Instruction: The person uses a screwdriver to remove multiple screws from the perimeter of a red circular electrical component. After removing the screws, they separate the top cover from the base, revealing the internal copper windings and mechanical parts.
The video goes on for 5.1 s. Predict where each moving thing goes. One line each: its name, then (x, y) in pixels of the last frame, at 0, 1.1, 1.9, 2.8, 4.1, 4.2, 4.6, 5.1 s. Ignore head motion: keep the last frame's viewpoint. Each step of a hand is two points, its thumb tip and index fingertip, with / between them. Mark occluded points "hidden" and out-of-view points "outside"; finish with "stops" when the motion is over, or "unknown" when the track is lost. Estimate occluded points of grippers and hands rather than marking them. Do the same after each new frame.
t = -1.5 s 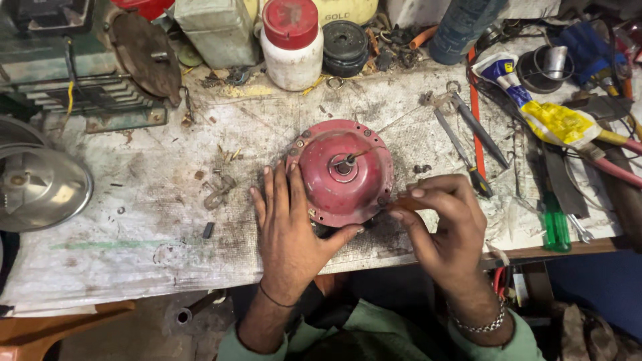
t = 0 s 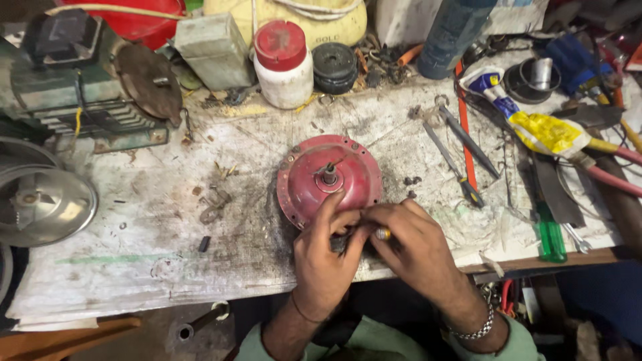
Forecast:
small amber-handled screwdriver: (377, 232) (467, 182) (454, 176) (421, 192) (381, 219) (382, 219) (377, 220) (376, 220)
left hand: (365, 226)/(340, 189) (311, 242)/(277, 193) (314, 244)/(285, 198) (373, 238)/(358, 212) (368, 237)/(365, 215) (367, 236)/(365, 216) (364, 237)/(351, 213) (363, 236)/(350, 226)
right hand: (371, 236)/(368, 212) (453, 193)/(454, 160) (435, 186)/(478, 151) (411, 203)/(436, 160) (375, 233)/(382, 207) (381, 233)/(387, 207) (373, 233)/(382, 208) (380, 238)/(386, 207)

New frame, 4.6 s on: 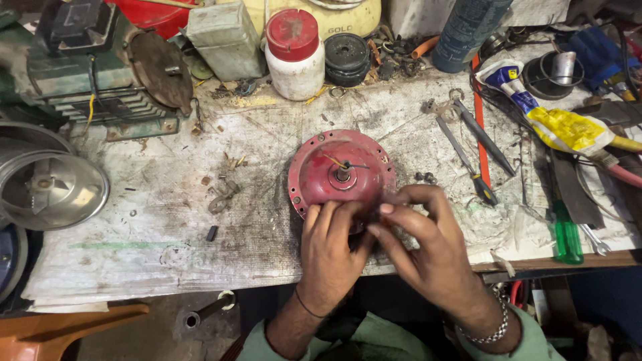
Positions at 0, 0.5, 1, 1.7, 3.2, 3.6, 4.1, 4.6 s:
small amber-handled screwdriver: (386, 214) (385, 213) (382, 212) (380, 215) (414, 197) (398, 208) hidden hidden
left hand: (372, 231)/(359, 206) (371, 230)/(358, 220) (370, 231)/(370, 206) (367, 231)/(362, 214) (375, 228)/(358, 194) stops
right hand: (382, 227)/(392, 201) (389, 232)/(396, 200) (382, 231)/(391, 207) (372, 229)/(371, 202) (405, 210)/(435, 173) (392, 220)/(402, 186) (371, 233)/(367, 205) (383, 234)/(385, 205)

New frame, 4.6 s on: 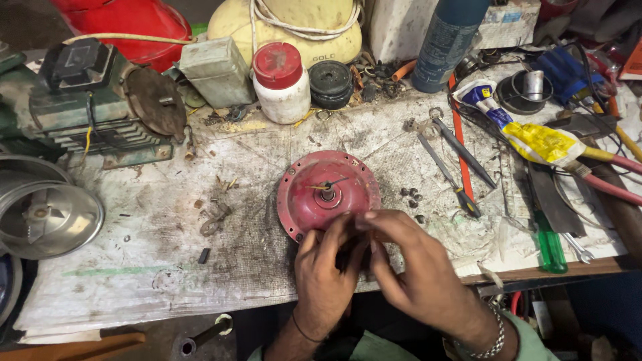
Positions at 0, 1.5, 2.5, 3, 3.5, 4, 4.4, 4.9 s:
small amber-handled screwdriver: hidden (381, 215) (441, 176) (437, 185) (457, 180) (454, 174) (472, 179) (452, 189)
left hand: (360, 246)/(347, 214) (360, 244)/(347, 217) (362, 244)/(348, 219) (361, 244)/(349, 219) (362, 247)/(350, 221) (357, 249)/(334, 223) (343, 258)/(275, 201) (340, 253)/(275, 200)
right hand: (372, 250)/(370, 222) (384, 225)/(384, 187) (426, 186)/(445, 165) (412, 199)/(415, 194) (429, 194)/(434, 180) (429, 190)/(445, 174) (452, 186)/(458, 168) (445, 200)/(443, 179)

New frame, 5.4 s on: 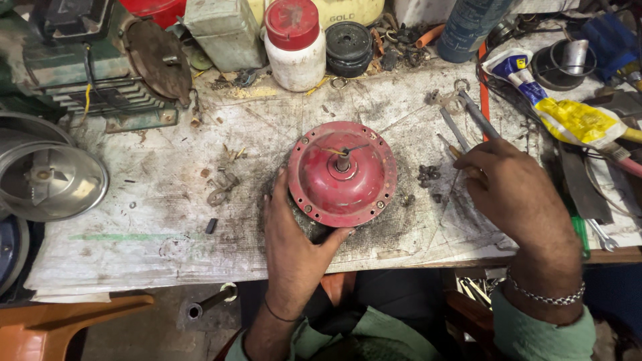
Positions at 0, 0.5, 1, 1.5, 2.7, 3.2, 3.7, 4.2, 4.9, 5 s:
small amber-handled screwdriver: (462, 160) (469, 173) stops
large green-handled screwdriver: (581, 234) (581, 234) (581, 234) (581, 234) (581, 234) (576, 216) (601, 205) (479, 184) (421, 206) (409, 205)
left hand: (348, 231)/(282, 173) (358, 230)/(292, 173) (328, 232)/(304, 194) (346, 236)/(322, 218) (337, 236)/(326, 219) (344, 234)/(333, 217) (351, 232)/(337, 212) (377, 225)/(364, 206) (380, 220)/(374, 208) (378, 221)/(367, 201)
right hand: (468, 181)/(461, 164) (512, 174)/(519, 158) (527, 197)/(526, 178) (558, 208)/(579, 196) (541, 189)/(550, 167) (562, 243)/(589, 228) (611, 216)/(615, 198) (476, 191)/(523, 147) (404, 219)/(444, 169) (389, 218)/(422, 171)

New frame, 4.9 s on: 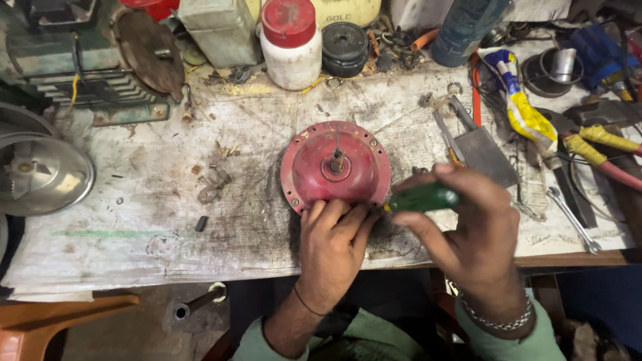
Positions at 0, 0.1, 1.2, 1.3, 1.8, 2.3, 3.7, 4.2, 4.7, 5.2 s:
large green-handled screwdriver: (421, 199) (409, 197) (407, 239) (390, 197) (386, 207) (380, 205) (409, 206) (416, 198) (503, 162) (543, 145)
left hand: (374, 219)/(367, 207) (371, 220)/(361, 200) (374, 223)/(306, 151) (375, 224)/(306, 152) (373, 224)/(304, 152) (370, 220)/(306, 158) (353, 229)/(363, 190) (360, 225)/(362, 187) (358, 222)/(342, 184) (339, 238)/(279, 176)
right hand: (399, 218)/(440, 166) (383, 217)/(418, 168) (403, 235)/(398, 244) (396, 204)/(381, 209) (399, 209)/(390, 192) (369, 219)/(392, 173) (382, 225)/(408, 180) (390, 218)/(417, 169) (452, 186)/(537, 131) (501, 175)/(576, 124)

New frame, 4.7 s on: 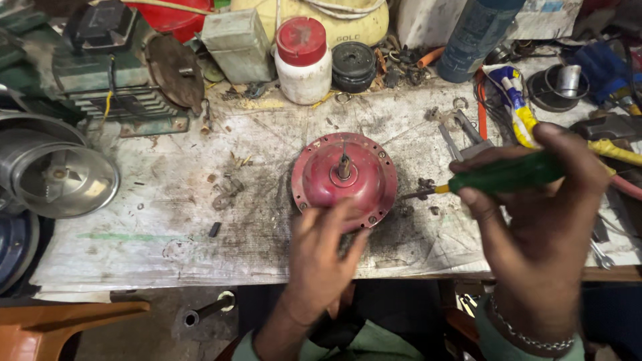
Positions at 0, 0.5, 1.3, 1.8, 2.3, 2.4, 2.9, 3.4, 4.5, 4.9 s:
large green-handled screwdriver: (502, 173) (546, 158) (454, 169) (448, 177) (414, 209) (421, 205) (430, 224) (436, 210) (443, 204) (444, 215)
left hand: (367, 233)/(350, 195) (347, 248)/(291, 187) (374, 238)/(371, 216) (374, 237)/(369, 219) (369, 242)/(300, 170) (368, 241)/(303, 170) (369, 237)/(307, 169) (362, 238)/(305, 172) (276, 212)/(269, 196) (349, 242)/(292, 184)
right hand: (457, 197)/(538, 145) (507, 187)/(579, 138) (429, 183)/(481, 128) (422, 198)/(465, 139) (389, 220)/(407, 185) (397, 217)/(412, 184) (453, 222)/(440, 249) (458, 207)/(434, 214) (471, 190)/(442, 203) (459, 207)/(424, 203)

